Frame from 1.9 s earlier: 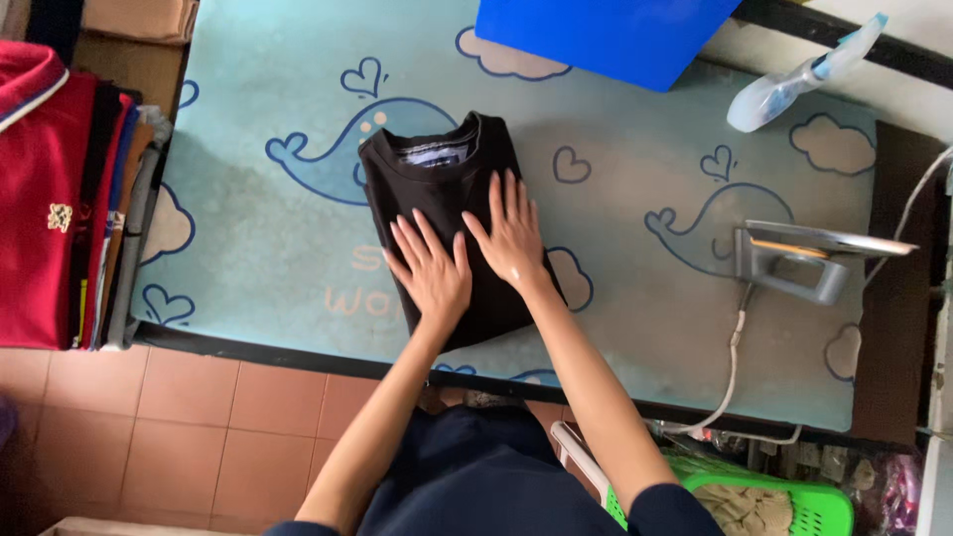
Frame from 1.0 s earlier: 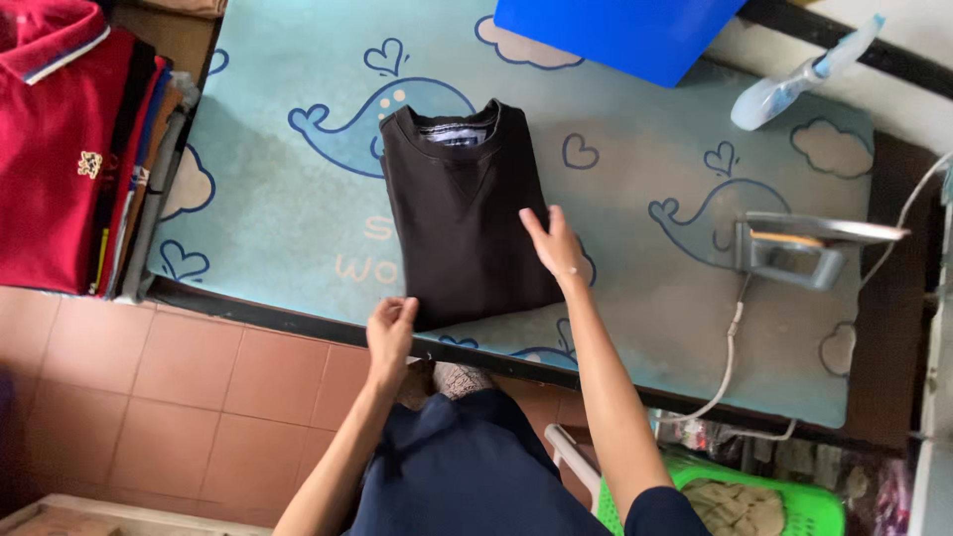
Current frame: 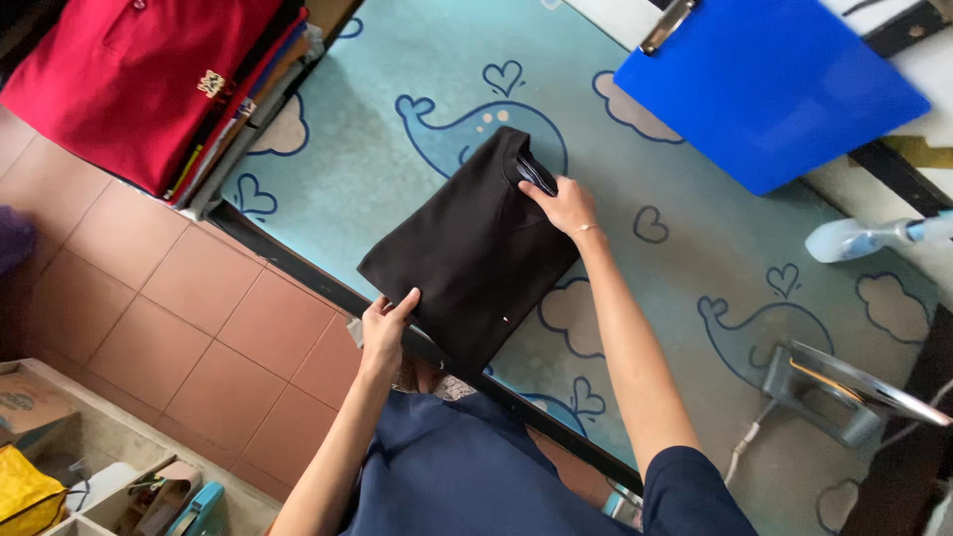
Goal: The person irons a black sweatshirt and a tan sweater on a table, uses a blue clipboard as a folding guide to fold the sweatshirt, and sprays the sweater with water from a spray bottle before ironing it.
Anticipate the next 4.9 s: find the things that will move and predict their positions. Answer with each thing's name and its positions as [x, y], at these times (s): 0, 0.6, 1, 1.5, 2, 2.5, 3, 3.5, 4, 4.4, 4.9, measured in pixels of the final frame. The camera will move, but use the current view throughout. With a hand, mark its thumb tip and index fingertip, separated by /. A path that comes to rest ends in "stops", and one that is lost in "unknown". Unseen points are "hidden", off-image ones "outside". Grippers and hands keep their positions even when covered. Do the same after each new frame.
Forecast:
black sweatshirt: [469, 253] [414, 236] [254, 97] [161, 61] [175, 65] [161, 50] [174, 70] stops
left hand: [423, 283]/[405, 282] [326, 226]/[321, 210] [105, 128]/[99, 107] outside outside [179, 15]/outside [261, 138]/[234, 81] [445, 319]/[454, 282] [429, 440]/[451, 435] [457, 448]/[480, 434] outside
right hand: [521, 182]/[547, 187] [467, 166]/[478, 174] outside outside outside outside [416, 212]/[427, 197] [478, 386]/[476, 378] [443, 484]/[453, 487] [460, 527]/[462, 523] outside

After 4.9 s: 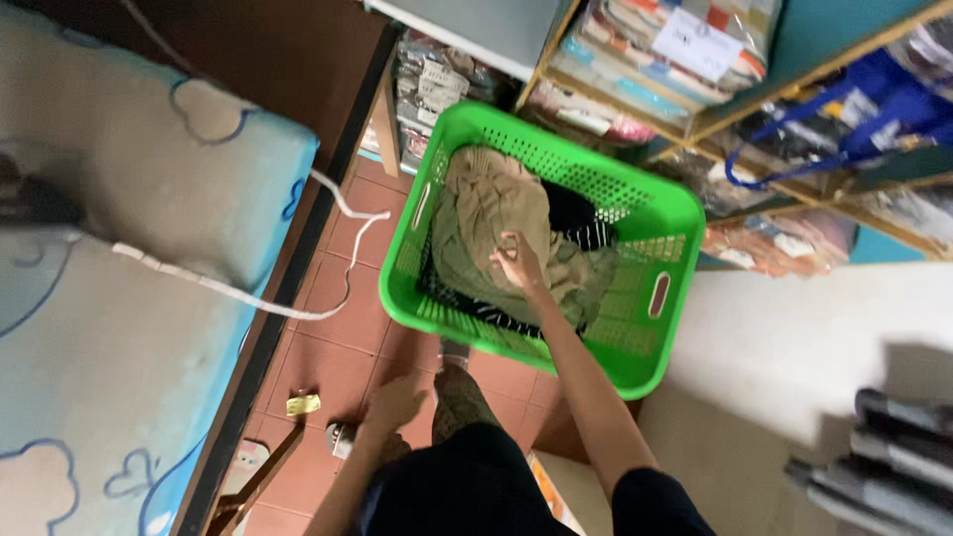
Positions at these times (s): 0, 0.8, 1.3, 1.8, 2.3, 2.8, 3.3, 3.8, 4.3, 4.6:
tan knit sweater: [496, 208] [501, 212] [464, 259] [323, 328] [146, 455] outside [101, 516] [92, 524] outside outside
left hand: [421, 393]/[413, 383] [458, 257]/[450, 254] [442, 280]/[438, 267] [227, 378]/[242, 367] outside outside outside outside outside outside
right hand: [495, 248]/[502, 236] [473, 195]/[480, 194] [471, 265]/[458, 207] [353, 259]/[312, 247] outside outside outside outside outside outside

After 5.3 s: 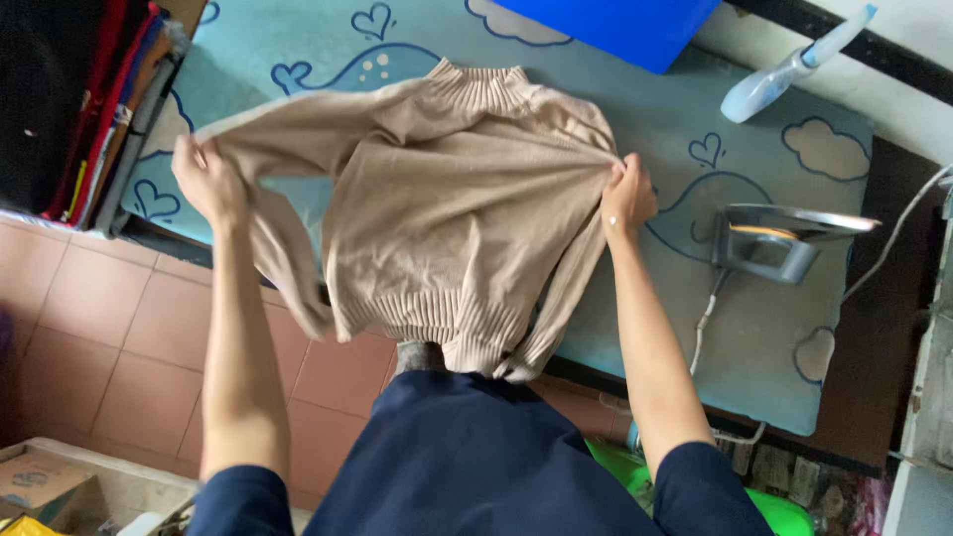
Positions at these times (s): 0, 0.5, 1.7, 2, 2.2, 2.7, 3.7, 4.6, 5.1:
grey clothes iron: [777, 240] [777, 240] [777, 240] [777, 240] [777, 240] [777, 240] [838, 229] [888, 230] [906, 226]
left hand: [208, 144]/[216, 157] [414, 343]/[408, 291] [328, 309]/[327, 288] [335, 312]/[337, 297] [268, 322]/[255, 297] [277, 352]/[304, 334] [592, 335]/[604, 286] [593, 346]/[601, 284] [559, 326]/[541, 299]
right hand: [616, 168]/[620, 167] [512, 318]/[524, 298] [557, 340]/[556, 324] [552, 356]/[545, 329] [603, 371]/[599, 350] [564, 394]/[552, 387] [834, 248]/[852, 254] [874, 236]/[884, 249] [578, 283]/[593, 289]

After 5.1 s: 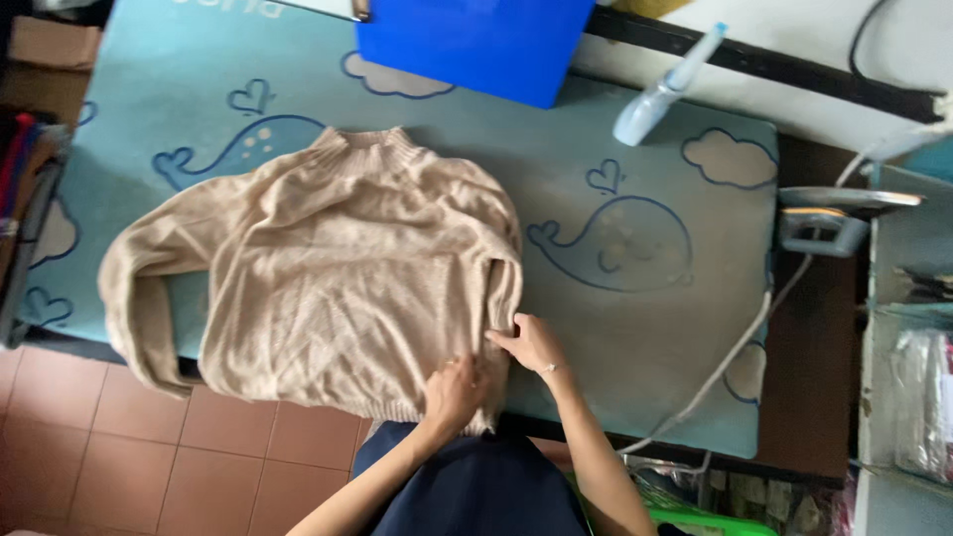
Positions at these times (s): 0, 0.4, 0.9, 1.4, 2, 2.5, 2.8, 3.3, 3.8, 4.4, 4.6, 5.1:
tan knit sweater: [357, 283] [374, 300] [380, 295] [354, 290] [217, 224] [164, 194] [214, 208] [181, 205] [207, 209] [221, 212] [224, 212] [328, 211]
left hand: [486, 375]/[467, 349] [529, 407]/[519, 411] [267, 202]/[261, 184] [217, 182]/[204, 176] outside [66, 230]/[78, 223] [305, 343]/[288, 311] [284, 361]/[282, 326] [277, 347]/[285, 333] [309, 386]/[296, 349] [248, 401]/[230, 357] [396, 371]/[406, 349]
right hand: [491, 334]/[511, 336] [606, 300]/[624, 301] [479, 208]/[494, 194] [482, 158]/[486, 148] outside [240, 101]/[226, 87] [383, 154]/[410, 151] [278, 94]/[272, 45] [398, 256]/[424, 246] [403, 263]/[435, 269] [415, 253]/[434, 248] [537, 163]/[553, 158]

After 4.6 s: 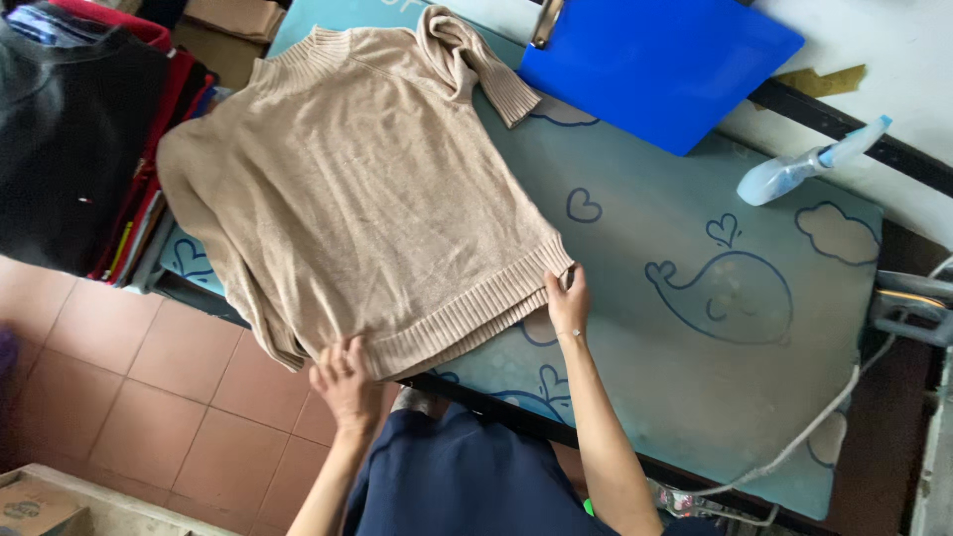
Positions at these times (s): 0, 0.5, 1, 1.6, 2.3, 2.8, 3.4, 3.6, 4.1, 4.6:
tan knit sweater: [384, 201] [469, 216] [522, 243] [527, 244] [535, 242] [530, 241] [526, 242] [527, 243] [531, 262] [524, 255]
left hand: [361, 383]/[361, 338] [511, 380]/[520, 360] [622, 411]/[630, 383] [404, 324]/[377, 313] [470, 374]/[471, 353] [457, 362]/[492, 335] [447, 380]/[488, 337] [447, 378]/[481, 333] [475, 341]/[464, 296] [380, 280]/[370, 281]
right hand: [547, 271]/[561, 269] [665, 206]/[678, 203] [706, 197]/[718, 194] [636, 365]/[663, 370] [630, 374]/[644, 383] [634, 402]/[646, 399] [637, 361]/[656, 373] [645, 368]/[652, 373] [575, 336]/[597, 314] [526, 286]/[539, 252]

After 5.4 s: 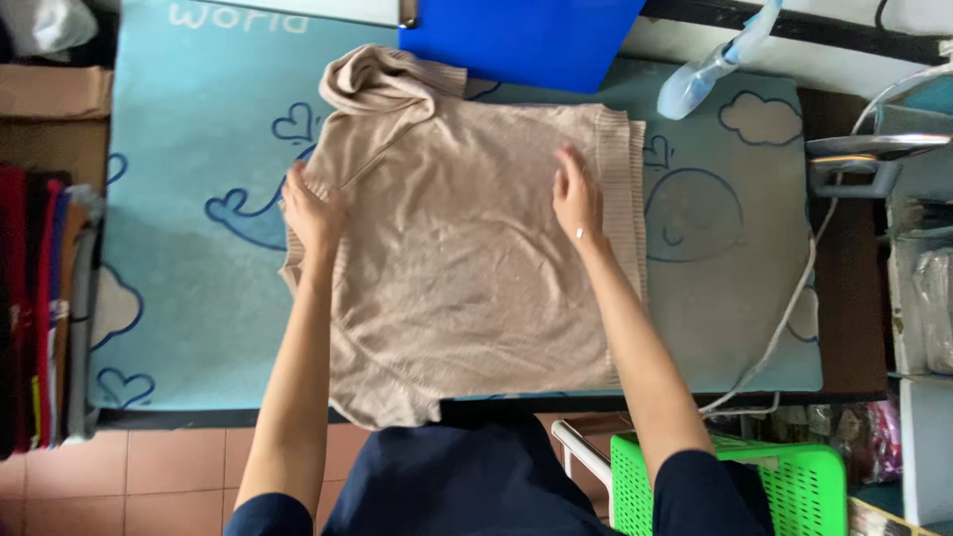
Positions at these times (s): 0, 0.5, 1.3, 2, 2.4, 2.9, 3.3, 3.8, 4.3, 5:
light blue spray bottle: [712, 70] [712, 70] [712, 70] [712, 70] [712, 70] [712, 70] [712, 70] [712, 70] [667, 80] [484, 357]
left hand: [332, 188]/[304, 160] [298, 142]/[290, 140] [477, 173]/[461, 134] [463, 395]/[464, 379] [463, 385]/[458, 384] [374, 300]/[342, 280] [483, 282]/[469, 241] [484, 235]/[468, 196] [440, 287]/[427, 249] [322, 335]/[292, 306]
right hand: [556, 171]/[555, 149] [601, 112]/[607, 103] [585, 150]/[609, 128] [470, 294]/[468, 256] [439, 336]/[435, 293] [579, 286]/[606, 265] [511, 242]/[515, 208] [664, 114]/[717, 99] [659, 65]/[708, 23] [426, 315]/[435, 323]

